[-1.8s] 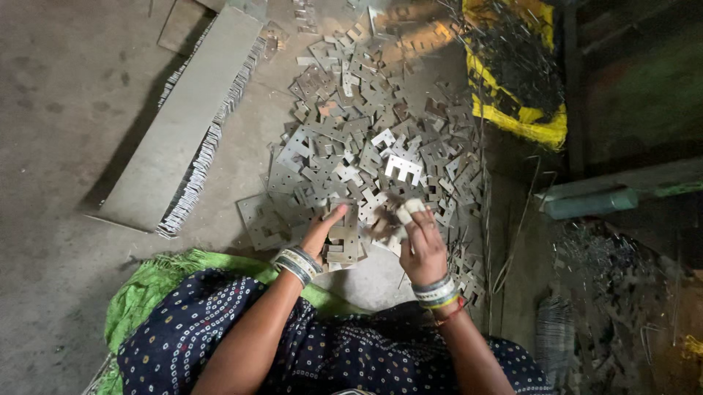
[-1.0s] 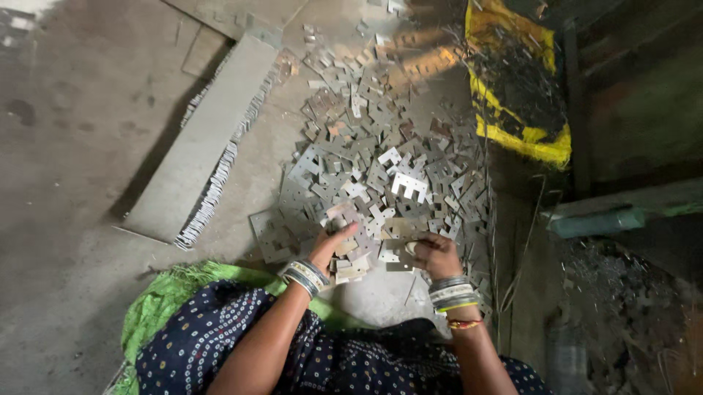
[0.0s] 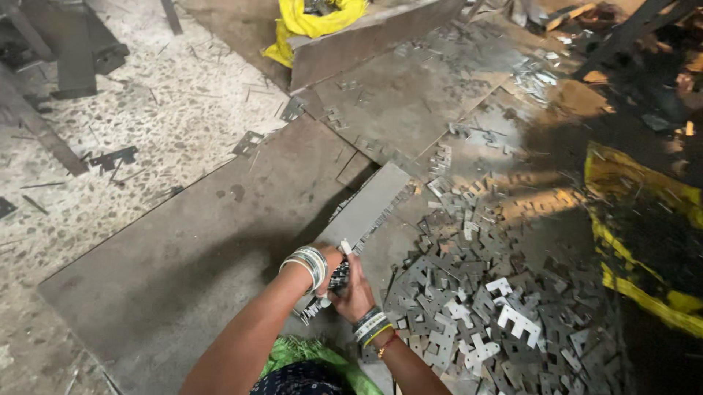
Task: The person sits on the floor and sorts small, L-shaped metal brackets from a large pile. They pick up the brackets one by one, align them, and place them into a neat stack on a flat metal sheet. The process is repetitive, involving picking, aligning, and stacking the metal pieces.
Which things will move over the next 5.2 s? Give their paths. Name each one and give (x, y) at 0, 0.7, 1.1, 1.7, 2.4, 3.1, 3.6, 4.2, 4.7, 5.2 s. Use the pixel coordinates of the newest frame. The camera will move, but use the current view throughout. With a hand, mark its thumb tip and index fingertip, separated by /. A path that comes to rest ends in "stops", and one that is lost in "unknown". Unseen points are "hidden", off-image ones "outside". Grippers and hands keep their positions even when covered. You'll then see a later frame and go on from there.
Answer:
stack of E-shaped metal plates: (338, 272) (309, 257) (319, 252) (354, 207) (397, 163) stops
left hand: (317, 296)/(331, 269) (270, 206)/(308, 211) (285, 209)/(312, 213) (325, 232)/(311, 210) (324, 237)/(313, 212) (414, 315)/(409, 313) (414, 303)/(414, 316) (412, 312)/(415, 289) (402, 289)/(415, 302) (408, 290)/(419, 292)
right hand: (327, 291)/(350, 246) (311, 284)/(341, 233) (311, 277)/(349, 232) (353, 226)/(367, 197) (417, 237)/(426, 216) (439, 337)/(465, 332) (466, 351)/(468, 336) (447, 357)/(452, 350) (445, 324)/(442, 307) (454, 364)/(460, 343)

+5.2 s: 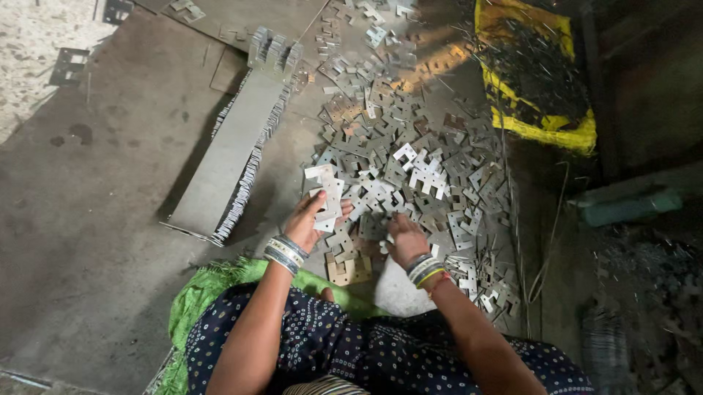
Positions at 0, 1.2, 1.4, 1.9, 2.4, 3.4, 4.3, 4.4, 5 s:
stack of E-shaped metal plates: (326, 200) (334, 223) (328, 219) (327, 213) (326, 212) (318, 212) (325, 209) (326, 211) (342, 218)
left hand: (323, 195)/(336, 192) (330, 196)/(340, 191) (330, 197)/(331, 188) (312, 184)/(329, 185) (302, 177)/(330, 178) (291, 179)/(319, 178) (315, 179)/(329, 176) (315, 178)/(331, 181) (317, 181)/(343, 183)
right hand: (386, 244)/(389, 225) (384, 223)/(378, 203) (389, 236)/(386, 223) (373, 218)/(375, 204) (375, 230)/(380, 209) (349, 223)/(350, 215) (374, 237)/(385, 218) (379, 232)/(387, 217) (413, 223)/(418, 212)

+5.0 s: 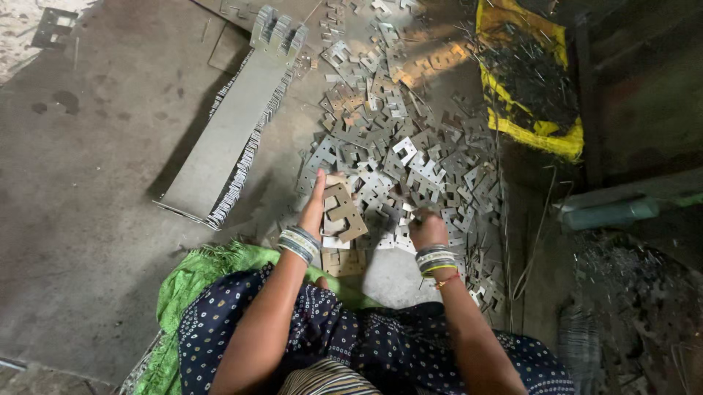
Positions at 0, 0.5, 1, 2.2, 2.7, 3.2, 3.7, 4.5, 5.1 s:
left hand: (318, 171)/(343, 176) (315, 173)/(349, 178) (344, 186)/(353, 194) (345, 188)/(345, 195) (333, 181)/(343, 184) (334, 178)/(351, 188) (333, 175)/(346, 185) (322, 172)/(346, 189) (331, 175)/(343, 182)
right hand: (408, 221)/(413, 210) (407, 228)/(409, 220) (411, 228)/(414, 222) (403, 219)/(406, 208) (378, 256)/(376, 239) (387, 231)/(385, 213) (393, 218)/(396, 208) (376, 216)/(384, 198) (391, 195)/(386, 188)

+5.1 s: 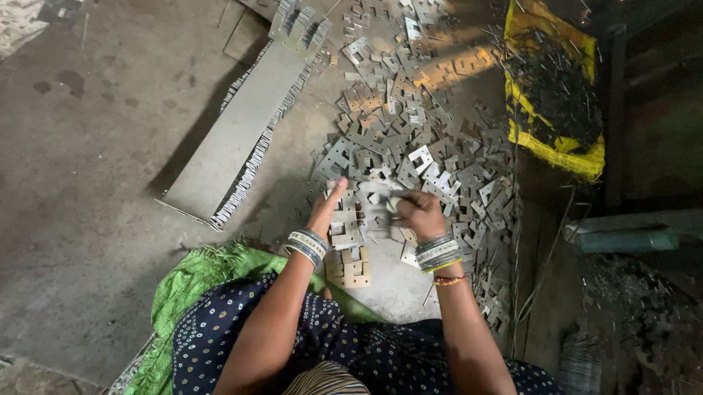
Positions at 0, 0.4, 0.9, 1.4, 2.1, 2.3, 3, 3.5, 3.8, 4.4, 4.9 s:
stack of E-shaped metal plates: (345, 219) (338, 217) (336, 211) (334, 211) (336, 209) (340, 209) (340, 210) (339, 213) (335, 215) (331, 211) (327, 208)
left hand: (341, 182)/(352, 189) (338, 181)/(345, 193) (324, 173)/(347, 191) (329, 176)/(346, 190) (333, 181)/(346, 194) (332, 179)/(345, 184) (338, 181)/(349, 185) (342, 189)/(353, 198) (328, 179)/(343, 188) (328, 184)/(339, 188) (323, 179)/(335, 179)
right hand: (400, 205)/(395, 198) (379, 203)/(388, 189) (366, 217)/(365, 198) (383, 214)/(376, 204) (390, 207)/(398, 198) (395, 209)/(395, 200) (397, 204)/(403, 191) (381, 237)/(386, 227) (392, 257)/(392, 243) (362, 236)/(371, 224) (361, 200)/(347, 191)

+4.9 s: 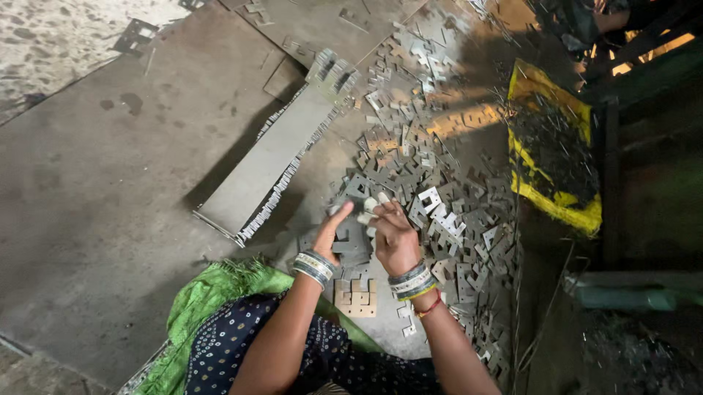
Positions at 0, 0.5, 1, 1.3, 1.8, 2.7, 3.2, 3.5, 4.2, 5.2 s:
stack of E-shaped metal plates: (351, 233) (300, 202) (261, 190) (252, 183) (257, 188) (307, 105) (334, 92) stops
small bunch of tan E-shaped plates: (356, 297) (356, 297) (356, 297) (356, 297) (356, 297) (356, 297) (356, 297) (356, 297) (379, 311) (418, 300)
grey E-shaped metal plate: hidden hidden hidden hidden (320, 237) (320, 237) (320, 237) (320, 237) (323, 262) hidden
left hand: (349, 206)/(358, 208) (280, 222)/(287, 199) (216, 143)/(247, 159) (204, 131)/(236, 132) (227, 139)/(259, 158) (254, 172)/(221, 132) (247, 170)/(218, 132) (307, 197)/(290, 165) (320, 257)/(339, 249) (334, 269)/(349, 245)
right hand: (383, 228)/(372, 218) (295, 219)/(312, 172) (268, 210)/(292, 165) (257, 214)/(283, 158) (252, 215)/(289, 161) (311, 129)/(327, 95) (387, 201)/(399, 171) (419, 319)/(427, 303) (371, 322)/(370, 301) (406, 298)/(404, 284)

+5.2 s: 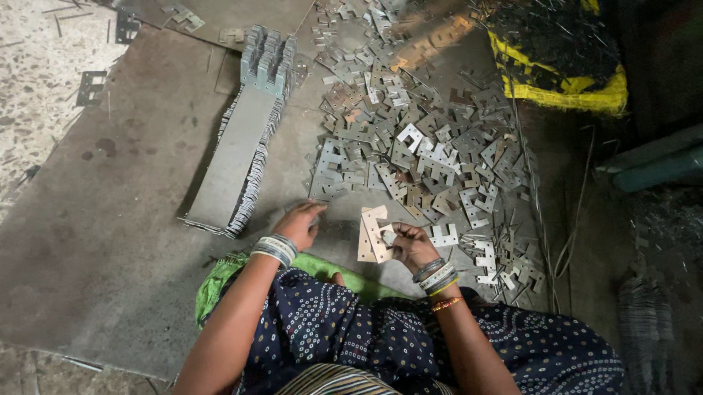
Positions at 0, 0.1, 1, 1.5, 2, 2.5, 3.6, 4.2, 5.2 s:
small bunch of tan E-shaped plates: (375, 235) (371, 236) (343, 227) (268, 175) (260, 171) (255, 167) (215, 172) (259, 59) (257, 78)
left hand: (317, 232)/(326, 207) (335, 224)/(334, 209) (351, 236)/(352, 224) (282, 175)/(277, 161) (277, 173)/(268, 163) (272, 170)/(260, 160) (169, 132)/(205, 133) (179, 141)/(172, 140) (297, 210)/(289, 196)
right hand: (393, 240)/(387, 227) (387, 239)/(382, 229) (370, 206)/(365, 196) (306, 221)/(323, 208) (300, 225)/(318, 208) (292, 239)/(293, 215) (232, 183)/(223, 140) (269, 84)/(260, 51) (335, 171)/(322, 164)

